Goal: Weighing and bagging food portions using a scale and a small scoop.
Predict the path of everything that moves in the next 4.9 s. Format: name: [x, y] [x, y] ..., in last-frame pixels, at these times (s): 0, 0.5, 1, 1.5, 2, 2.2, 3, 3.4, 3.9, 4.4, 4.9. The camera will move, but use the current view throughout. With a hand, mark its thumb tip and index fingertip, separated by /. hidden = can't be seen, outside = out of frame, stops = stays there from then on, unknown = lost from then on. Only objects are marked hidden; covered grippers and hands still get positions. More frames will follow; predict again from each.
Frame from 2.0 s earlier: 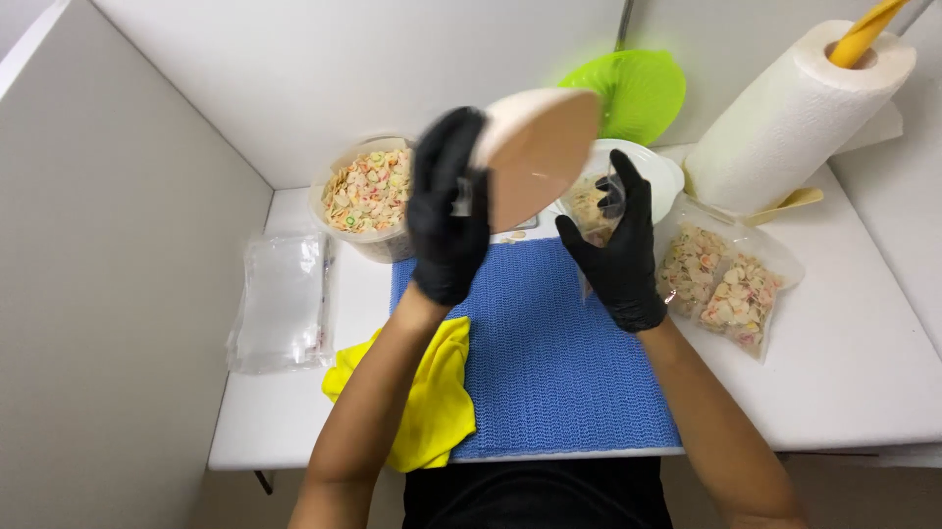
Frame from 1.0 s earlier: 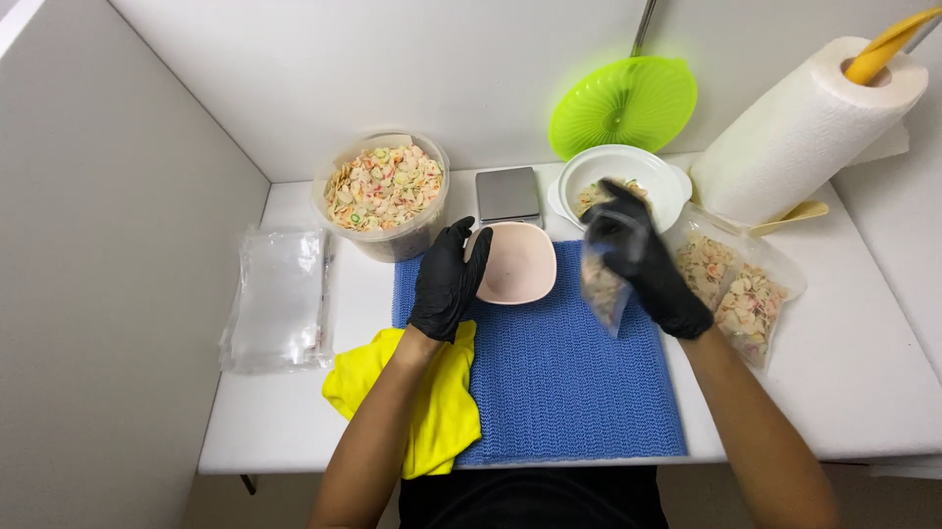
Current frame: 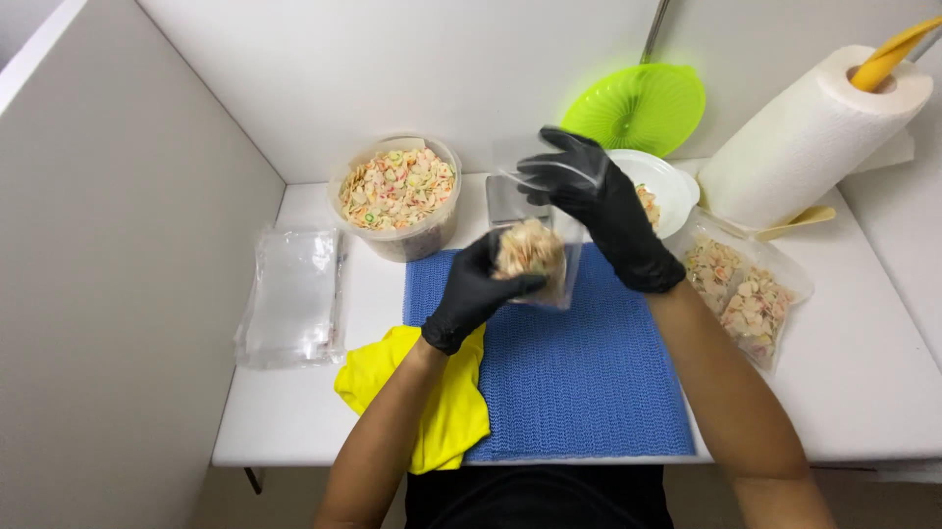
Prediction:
clear zip bag of colorful chips: [536, 238] [529, 246] [529, 288] [528, 293] [528, 289] [530, 290] [532, 293] [530, 294] [528, 296] [529, 294] [565, 269]
left hand: [547, 287]/[528, 236] [514, 230]/[518, 220] [510, 231]/[511, 232] [513, 230]/[514, 242] [504, 231]/[510, 240] [503, 226]/[514, 240] [507, 232]/[516, 243] [515, 238]/[520, 248] [515, 238]/[518, 246] [504, 232]/[513, 244] [554, 292]/[535, 226]
right hand: [553, 184]/[546, 130] [545, 188]/[550, 178] [541, 234]/[540, 227] [545, 231]/[549, 239] [549, 233]/[555, 238] [550, 239]/[556, 242] [557, 242]/[560, 242] [547, 252]/[551, 247] [552, 251]/[555, 247] [553, 247]/[555, 248] [595, 213]/[601, 219]

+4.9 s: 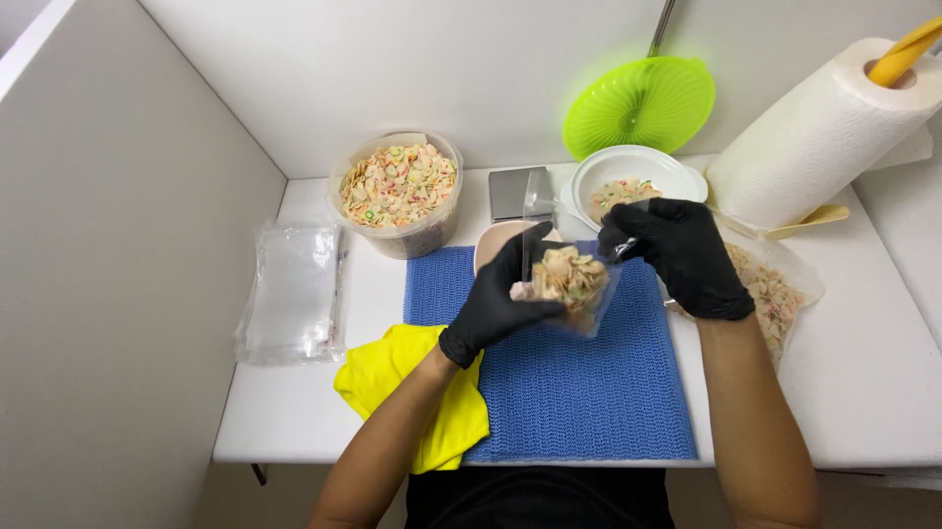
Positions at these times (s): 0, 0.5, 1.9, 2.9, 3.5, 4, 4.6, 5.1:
pink square bowl: [515, 257] [515, 257] [515, 257] [515, 257] [515, 257] [523, 254] [528, 247] [525, 170]
clear zip bag of colorful chips: [568, 267] [567, 268] [779, 275] [741, 276] stops
left hand: [556, 292]/[537, 224] [579, 325]/[560, 255] [507, 239]/[500, 219] [510, 233]/[502, 214] [516, 238]/[502, 213] [505, 233]/[488, 213] [488, 235]/[487, 227] [507, 259]/[506, 244]
right hand: [599, 211]/[605, 217] [548, 218]/[535, 188] [813, 254]/[809, 222] [699, 294]/[676, 331] [565, 271]/[576, 262] [546, 317]/[551, 278] [548, 292]/[552, 293] [551, 210]/[547, 205]

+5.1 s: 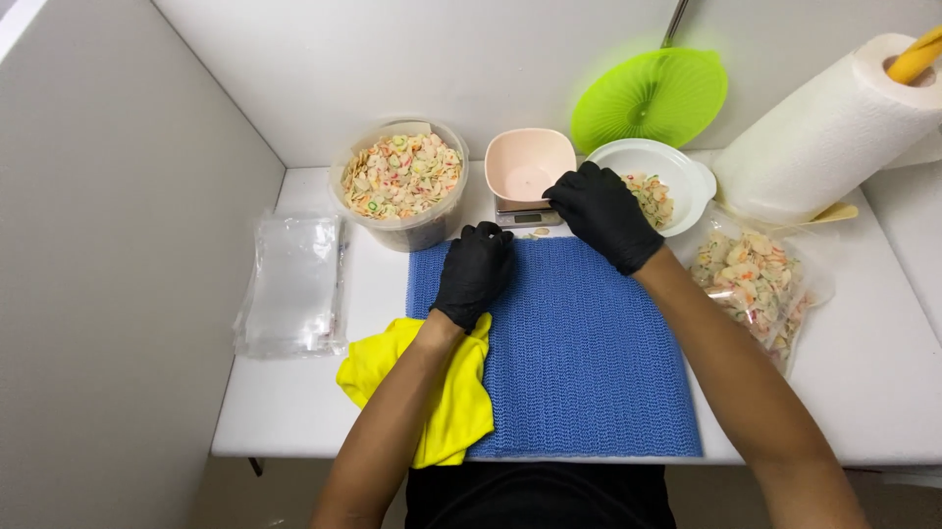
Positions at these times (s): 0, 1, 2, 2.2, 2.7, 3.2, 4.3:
left hand: [510, 256]/[509, 241] [515, 257]/[506, 225] [514, 250]/[502, 215] [526, 238]/[510, 228] [531, 245]/[520, 257] [397, 144]/[376, 132] [455, 189]/[424, 150]
right hand: [556, 207]/[552, 202] [521, 249]/[525, 235] [513, 279]/[527, 269] [513, 280]/[525, 268] [513, 278]/[529, 272] [514, 273]/[536, 277] [515, 273]/[537, 276]

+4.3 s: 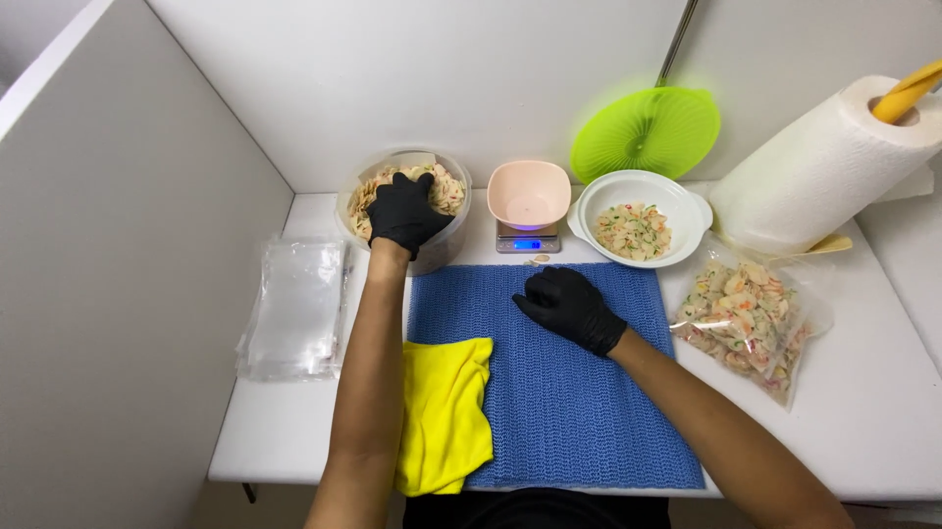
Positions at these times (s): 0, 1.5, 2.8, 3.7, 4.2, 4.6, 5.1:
handful of colorful chips: hidden [412, 204] [529, 173] [527, 205] [527, 205] [527, 205] hidden
handful of colorful chips: hidden hidden hidden [432, 197] [421, 172] [488, 142] [528, 201]
left hand: [455, 217]/[426, 179] [426, 216]/[414, 195] [530, 185]/[540, 162] [447, 218]/[429, 191] [440, 191]/[423, 163] [493, 164]/[491, 127] [536, 165]/[530, 131]

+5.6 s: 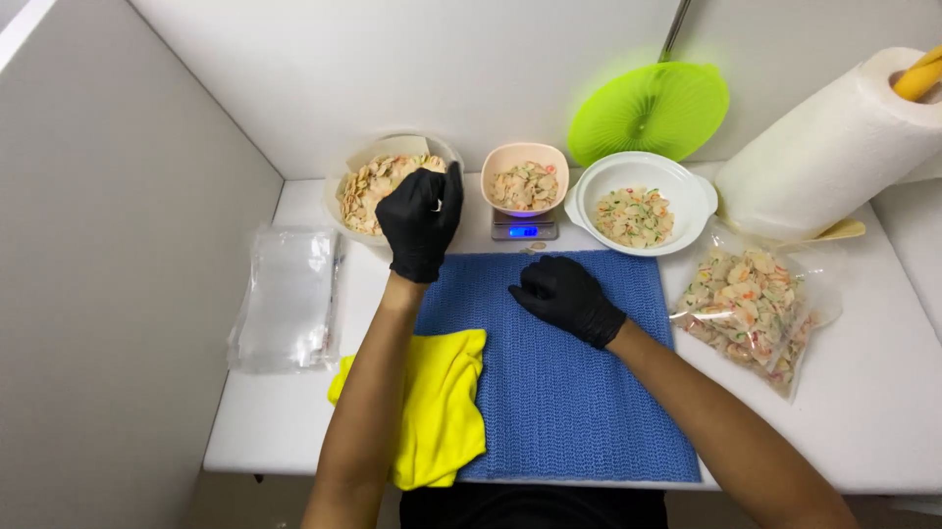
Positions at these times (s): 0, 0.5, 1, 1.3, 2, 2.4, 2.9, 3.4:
handful of colorful chips: hidden hidden [397, 151] [405, 153] [527, 180] stops
left hand: [454, 166]/[442, 207] [446, 200]/[428, 168] [406, 168]/[399, 150] [415, 164]/[409, 154] [537, 163]/[531, 131] [502, 103]/[493, 91] [506, 120]/[497, 114] [522, 185]/[528, 171]

